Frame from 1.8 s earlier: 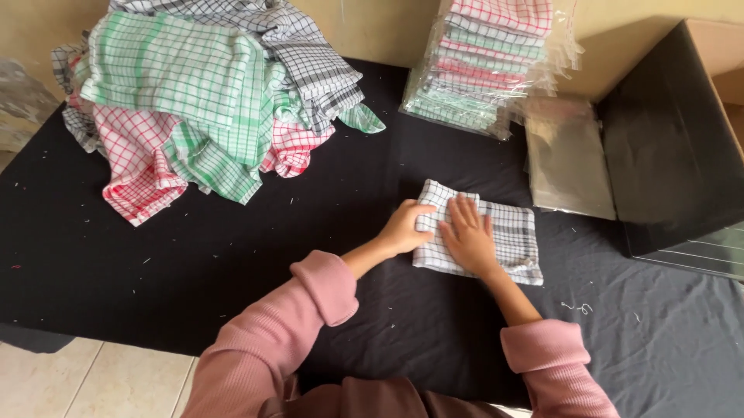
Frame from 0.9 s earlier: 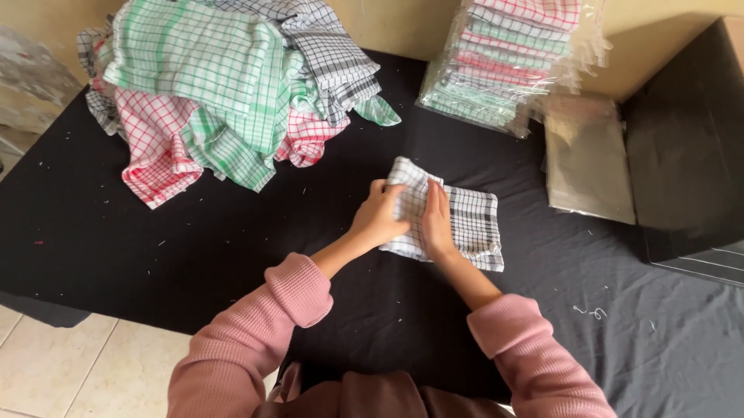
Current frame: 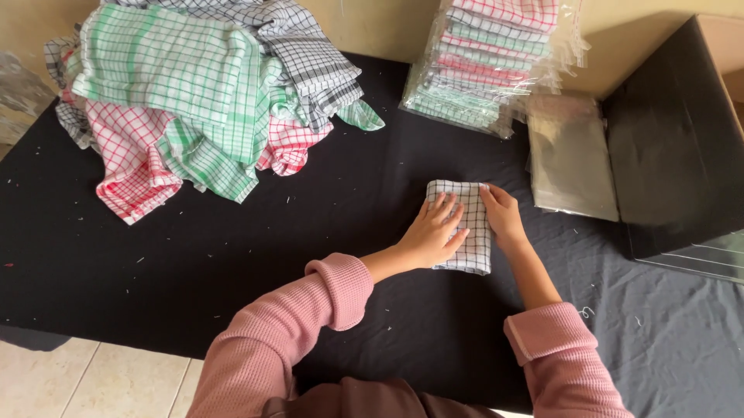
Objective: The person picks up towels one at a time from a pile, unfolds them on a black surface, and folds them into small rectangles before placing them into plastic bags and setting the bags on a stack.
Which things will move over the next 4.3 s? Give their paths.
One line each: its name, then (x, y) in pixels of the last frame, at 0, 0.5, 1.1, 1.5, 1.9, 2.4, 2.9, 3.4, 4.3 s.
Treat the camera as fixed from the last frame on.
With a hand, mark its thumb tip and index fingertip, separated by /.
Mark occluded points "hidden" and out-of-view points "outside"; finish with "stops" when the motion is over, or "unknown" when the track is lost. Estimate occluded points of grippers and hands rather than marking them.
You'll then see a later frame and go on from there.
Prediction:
white towel with black checks: (459, 226) (459, 225) (457, 228) (460, 226) (424, 215) (419, 218) stops
left hand: (468, 232)/(462, 207) (475, 246)/(471, 223) (476, 276)/(484, 255) (447, 232)/(423, 178) (397, 195)/(384, 177) (396, 214)/(381, 180) (390, 192)/(380, 198) (404, 191)/(408, 180) (372, 189)/(376, 178)
right hand: (479, 183)/(479, 184) (483, 185)/(491, 173) (433, 200)/(432, 175) (449, 203)/(455, 193) (460, 194)/(464, 205) (453, 200)/(455, 211) (459, 199)/(462, 208) (447, 198)/(442, 187) (551, 191)/(556, 193)

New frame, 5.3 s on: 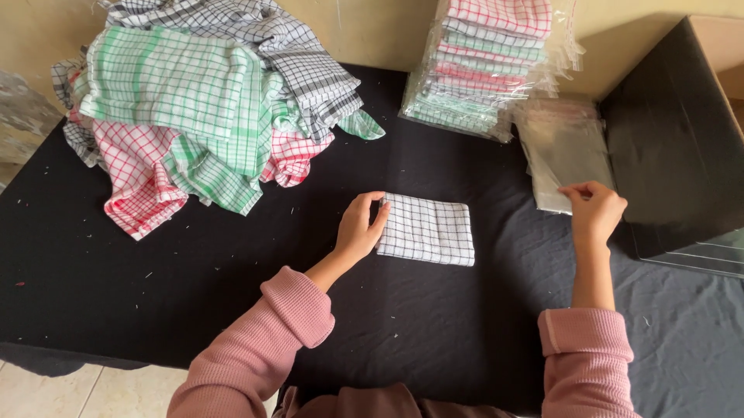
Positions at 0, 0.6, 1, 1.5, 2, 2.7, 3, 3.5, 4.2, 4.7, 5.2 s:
clear plastic bag: (566, 157) (558, 159) (431, 188) (408, 200) (408, 229) (407, 226) (445, 209) (415, 186) (390, 191) (420, 185) (406, 187)
left hand: (387, 205)/(383, 196) (383, 204)/(380, 192) (405, 221)/(406, 196) (389, 240)/(391, 178) (386, 195)/(406, 196) (403, 215)/(413, 197) (408, 235)/(424, 207) (440, 258)/(427, 259) (348, 168)/(382, 150) (372, 167)/(396, 156) (340, 189)/(387, 151)
right hand: (564, 190)/(565, 192) (599, 171)/(592, 170) (410, 248)/(414, 245) (398, 275)/(411, 276) (437, 208)/(456, 171) (438, 228)/(443, 225) (432, 247)/(431, 224) (469, 188)/(468, 192) (427, 230)/(401, 198) (420, 213)/(428, 177) (396, 240)/(406, 180)

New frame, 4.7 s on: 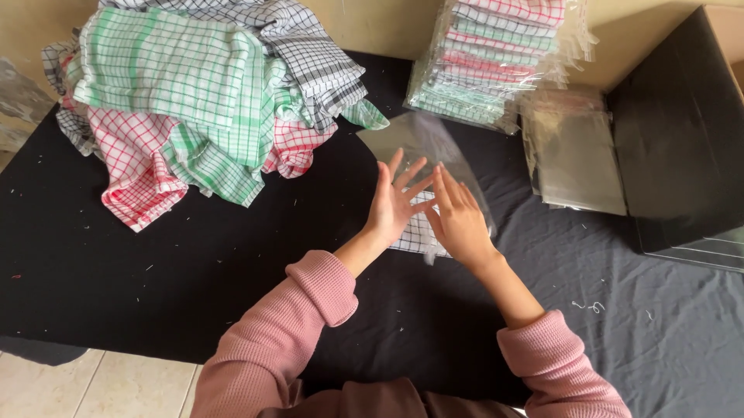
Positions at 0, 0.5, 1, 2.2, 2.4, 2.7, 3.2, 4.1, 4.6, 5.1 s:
white towel with black checks: (423, 224) (423, 224) (423, 224) (473, 218) (477, 241) (434, 250) (443, 248) (468, 261) (462, 265) (449, 276)
clear plastic bag: (425, 180) (413, 182) (390, 182) (364, 169) (370, 174) (369, 176) (373, 198) stops
left hand: (377, 161)/(400, 150) (344, 184)/(392, 144) (366, 172)/(392, 150) (307, 145)/(348, 115) (315, 148)/(358, 118) (331, 163)/(375, 138) (347, 189)/(338, 184) (394, 238)/(390, 231) (388, 237)/(389, 231) (388, 230)/(391, 227)
right hand: (425, 208)/(434, 171) (402, 236)/(413, 175) (393, 227)/(383, 194) (487, 228)/(476, 204) (473, 227)/(466, 208) (436, 223)/(422, 224) (451, 223)/(439, 222) (464, 229)/(451, 211) (455, 235)/(439, 210) (441, 251)/(420, 235)

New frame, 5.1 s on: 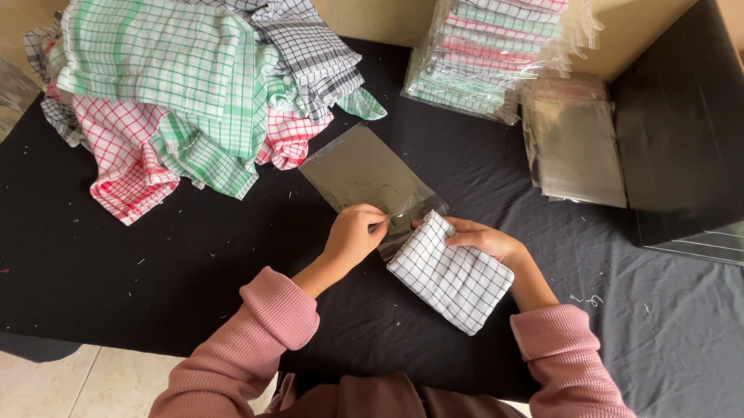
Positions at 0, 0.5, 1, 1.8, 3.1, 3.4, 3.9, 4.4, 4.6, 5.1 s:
white towel with black checks: (450, 272) (442, 255) (441, 268) (446, 253) (427, 234) (426, 229) (429, 222) (408, 211) (388, 207) (380, 209)
clear plastic bag: (373, 189) (378, 187) (389, 185) (388, 186) (361, 194) (360, 187) (360, 191) (373, 203) (387, 212) (391, 218)
left hand: (387, 222)/(390, 220) (380, 237)/(394, 224) (385, 240)/(402, 219) (386, 232)/(389, 235) (418, 216)/(402, 208) (393, 210)/(376, 206) (396, 203)/(388, 206) (411, 220)/(405, 229) (422, 233)/(418, 239) (427, 260)/(433, 283)
right hand: (441, 245)/(420, 228) (436, 226)/(426, 217) (432, 227)/(437, 223) (407, 276)/(404, 230) (454, 227)/(448, 223) (443, 244)/(447, 233) (453, 235)/(450, 229) (448, 218)/(438, 213) (428, 218)/(422, 214) (455, 214)/(453, 214)

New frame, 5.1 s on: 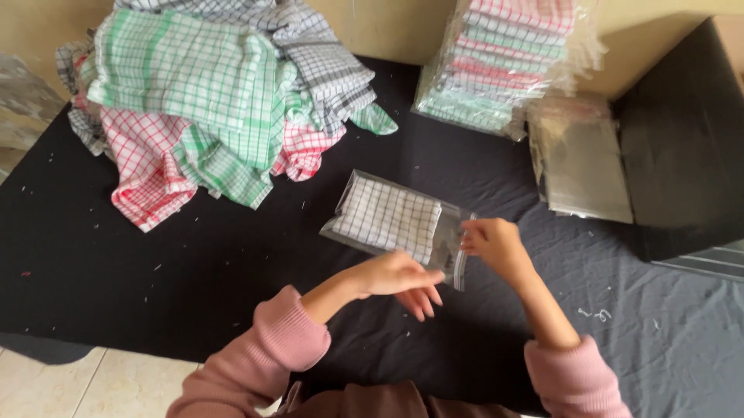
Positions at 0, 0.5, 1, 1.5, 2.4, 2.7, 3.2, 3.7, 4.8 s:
white towel with black checks: (388, 217) (395, 225) (400, 230) (439, 200) (464, 156) outside outside outside (521, 9)
clear plastic bag: (398, 226) (403, 229) (406, 232) (457, 192) (478, 148) outside outside outside (530, 11)
left hand: (434, 267)/(440, 290) (387, 232)/(391, 205) (375, 221)/(363, 209) (398, 218)/(398, 190) (375, 194)/(362, 170) (376, 203)/(363, 175) (374, 204)/(361, 177) (373, 206)/(361, 176) (270, 134)/(251, 113)
right hand: (460, 224)/(458, 224) (402, 234)/(411, 204) (465, 274)/(464, 291) (476, 204)/(481, 186) (514, 139)/(510, 150) (595, 14)/(578, 20) outside/(561, 17) (482, 9)/outside (452, 230)/(464, 206)

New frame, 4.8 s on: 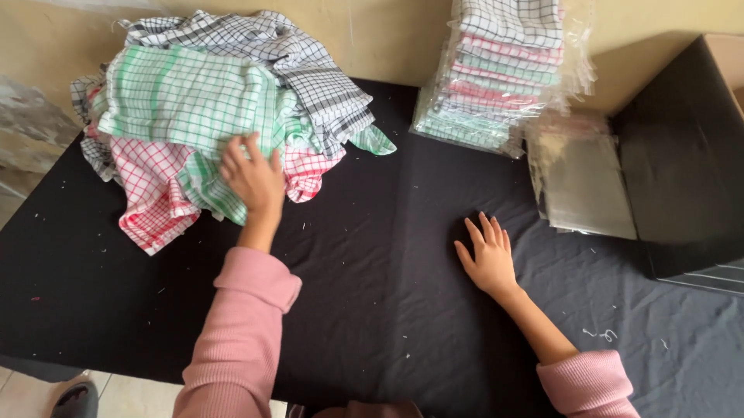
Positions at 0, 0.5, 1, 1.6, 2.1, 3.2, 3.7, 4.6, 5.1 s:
white towel with green checks: (192, 102) (230, 135) (359, 245) (421, 230) (437, 256) (437, 271) (436, 261) (431, 226) (417, 223)
left hand: (277, 155)/(259, 136) (287, 171)/(282, 166) (409, 292)/(428, 280) (356, 210)/(363, 200) (397, 239)/(400, 215) (354, 267)/(328, 261) (315, 255)/(320, 243) (339, 152)/(332, 131) (412, 267)/(394, 260)
right hand: (455, 245)/(467, 221) (456, 244)/(465, 222) (423, 279)/(429, 266) (479, 253)/(484, 249) (442, 258)/(453, 248) (520, 264)/(523, 250) (550, 249)/(543, 236) (534, 192)/(546, 181) (456, 249)/(447, 241)

